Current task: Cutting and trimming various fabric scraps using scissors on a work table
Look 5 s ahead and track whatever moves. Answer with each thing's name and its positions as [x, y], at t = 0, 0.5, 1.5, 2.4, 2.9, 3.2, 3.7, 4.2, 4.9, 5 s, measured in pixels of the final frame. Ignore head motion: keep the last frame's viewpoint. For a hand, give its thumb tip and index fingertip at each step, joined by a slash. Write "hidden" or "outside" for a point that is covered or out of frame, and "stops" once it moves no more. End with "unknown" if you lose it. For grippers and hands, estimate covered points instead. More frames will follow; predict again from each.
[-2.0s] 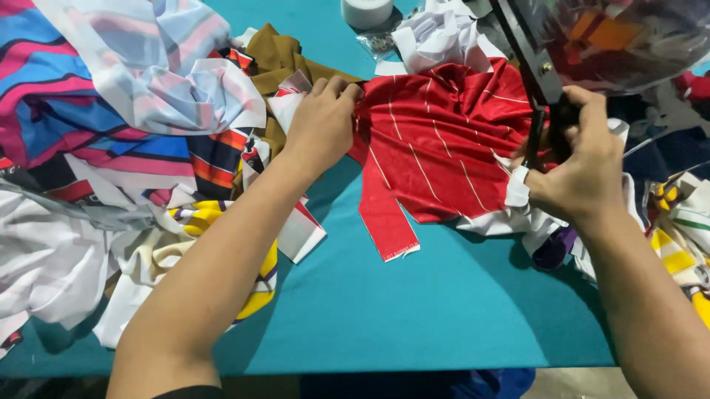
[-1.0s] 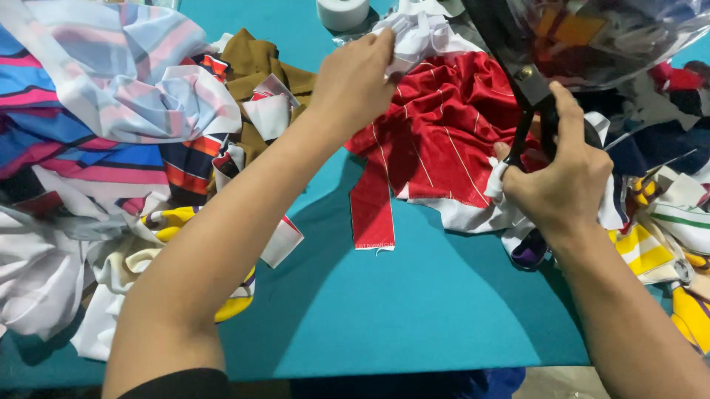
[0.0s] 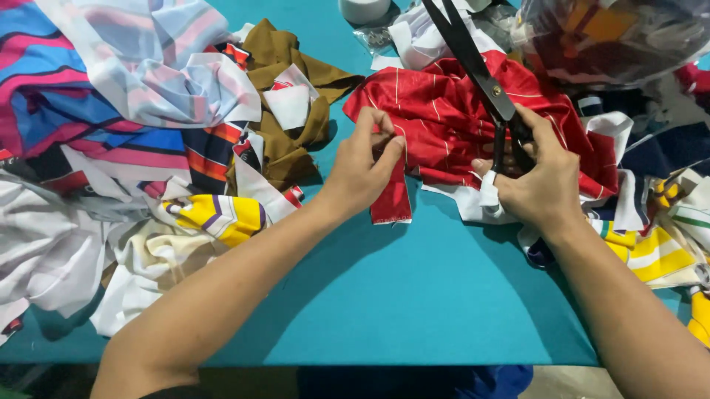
large black scissors: [498, 98] [496, 94] [503, 89] [503, 105] [510, 99] [462, 162] [477, 199] [446, 197] [417, 212] [416, 212]
red pinstriped fabric: [466, 127] [459, 131] [457, 126] [452, 126] [452, 120] [479, 125] [466, 127] stops
left hand: [401, 138]/[389, 139] [407, 142]/[405, 89] [411, 156]/[434, 143] [394, 139]/[418, 128] [383, 135]/[396, 105] [369, 116]/[382, 88] [362, 117]/[364, 68] [363, 117]/[368, 74] [379, 135]/[378, 75] [378, 137]/[378, 76]
right hand: [474, 166]/[511, 107] [475, 162]/[511, 104] [482, 155]/[529, 96] [505, 187]/[527, 107] [486, 184]/[520, 115] [505, 213]/[457, 194] [534, 218]/[485, 224] [505, 231]/[449, 206] [443, 259]/[407, 227] [443, 263]/[409, 228]

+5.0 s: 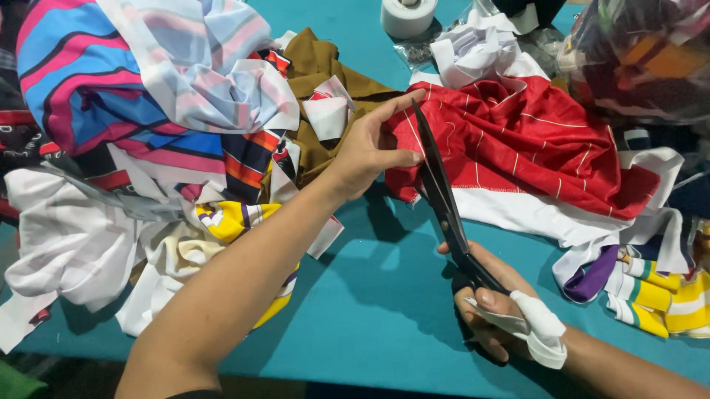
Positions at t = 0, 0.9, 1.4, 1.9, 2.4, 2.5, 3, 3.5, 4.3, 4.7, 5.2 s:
left hand: [421, 157]/[423, 95] [423, 164]/[424, 91] [404, 128]/[416, 88] [409, 145]/[418, 90] [421, 159]/[417, 88] [422, 161]/[419, 88] [421, 162]/[416, 84] [425, 171]/[417, 85] [421, 154]/[413, 82] [423, 157]/[412, 82] [417, 144]/[414, 85]
right hand: [482, 292]/[440, 249] [458, 294]/[435, 255] [454, 297]/[432, 256] [457, 295]/[435, 254] [465, 294]/[438, 252] [456, 292]/[438, 255] [452, 294]/[434, 255] [451, 293]/[433, 254] [461, 295]/[436, 252] stops

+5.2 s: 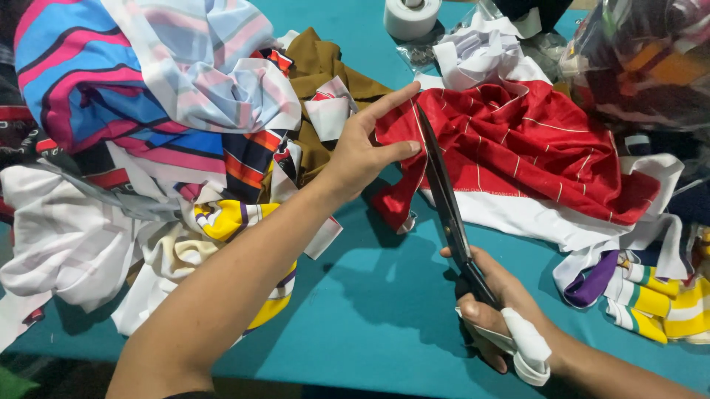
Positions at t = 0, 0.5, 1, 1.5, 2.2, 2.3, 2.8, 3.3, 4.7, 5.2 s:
left hand: [420, 146]/[418, 87] [427, 161]/[418, 82] [427, 157]/[412, 79] [429, 162]/[408, 81] [437, 173]/[415, 85] [437, 173]/[416, 83] [438, 165]/[418, 87] [407, 126]/[410, 82] [432, 151]/[403, 87] [436, 156]/[407, 89]
right hand: [460, 301]/[438, 255] [471, 299]/[441, 253] [464, 297]/[438, 254] [456, 295]/[435, 255] [457, 295]/[438, 253] [459, 295]/[438, 252] [456, 293]/[437, 250] [465, 290]/[440, 245] [473, 292]/[445, 244] [462, 288]/[440, 247]

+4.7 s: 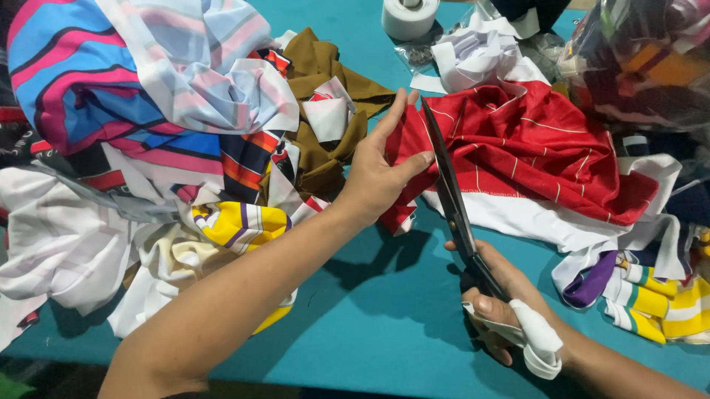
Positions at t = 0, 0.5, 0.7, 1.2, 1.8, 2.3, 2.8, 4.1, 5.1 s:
large black scissors: [461, 231] [461, 231] [460, 231] [459, 231] [459, 233] [460, 233] [460, 232] [464, 234] [528, 165]
red pinstriped fabric: [517, 152] [518, 153] [518, 152] [519, 154] [519, 153] [522, 153] [523, 152] [528, 152] [538, 165]
red fabric strip with white backing: hidden hidden hidden [397, 183] [400, 182] [402, 183] [403, 184] [410, 187] [414, 201]
left hand: [431, 153]/[402, 89] [435, 158]/[405, 91] [415, 133]/[389, 95] [408, 127]/[402, 136] [416, 135]/[411, 137] [419, 138]/[415, 136] [423, 147]/[420, 143] [435, 159]/[423, 156] [458, 231]/[454, 225]
right hand: [473, 295]/[444, 247] [461, 291]/[439, 249] [461, 291]/[439, 250] [462, 293]/[439, 252] [470, 301]/[443, 250] [461, 297]/[440, 251] [463, 301]/[443, 251] [472, 302]/[446, 248] [513, 232]/[547, 155]

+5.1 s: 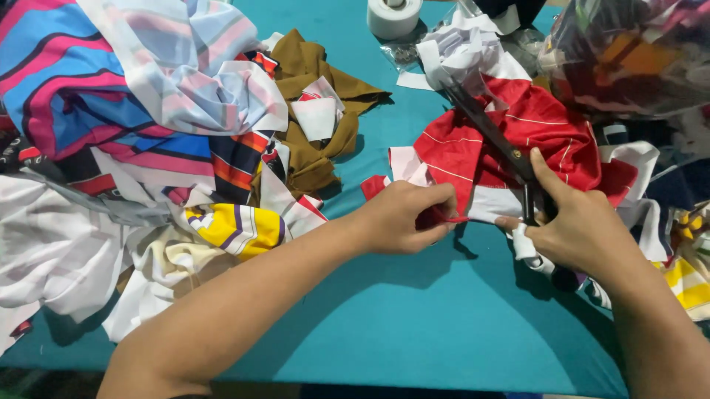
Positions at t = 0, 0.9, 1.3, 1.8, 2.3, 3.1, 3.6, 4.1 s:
large black scissors: [515, 158] [517, 188] [513, 184] [524, 194] stops
red fabric strip with white backing: [405, 197] [379, 205] [386, 217] [388, 220] [386, 219] [403, 222] [429, 218] [414, 233]
left hand: [449, 225]/[445, 219] [409, 255]/[441, 230] [415, 264]/[423, 257] [418, 268]/[424, 259] [417, 269]/[420, 260] [442, 252]/[450, 236] [451, 227]/[452, 207] [474, 280]/[482, 272]
right hand: [503, 224]/[533, 148] [535, 233]/[538, 203] [507, 225]/[504, 208] [566, 275]/[560, 234] [534, 209]/[553, 184] [452, 187]/[471, 221] [491, 194]/[484, 156] [554, 195]/[497, 121]

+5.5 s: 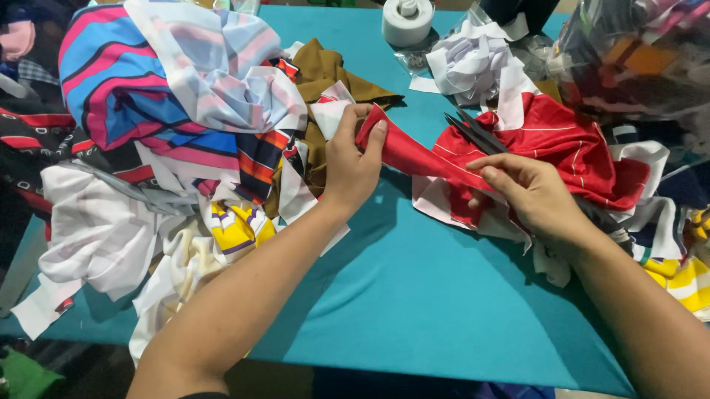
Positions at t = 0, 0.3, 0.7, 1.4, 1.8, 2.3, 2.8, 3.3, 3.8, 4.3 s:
red fabric strip with white backing: [430, 164] [446, 177] [469, 192] [455, 202] [456, 193] [454, 197] [453, 196] [459, 180] [458, 174] [473, 180]
left hand: [381, 122]/[379, 114] [431, 168]/[430, 138] [441, 175]/[446, 162] [452, 179]/[463, 167] [422, 155]/[432, 168] [431, 168]/[437, 165] [421, 170]/[433, 157] [419, 162]/[432, 158] [417, 159]/[431, 158] [434, 176]/[425, 168]
right hand: [479, 176]/[464, 166] [477, 186]/[466, 156] [492, 191]/[485, 144] [446, 213]/[451, 210] [457, 209]/[457, 199] [463, 212]/[464, 207] [476, 214]/[474, 205] [494, 180]/[495, 178] [499, 167]/[494, 172] [498, 172]/[498, 180]

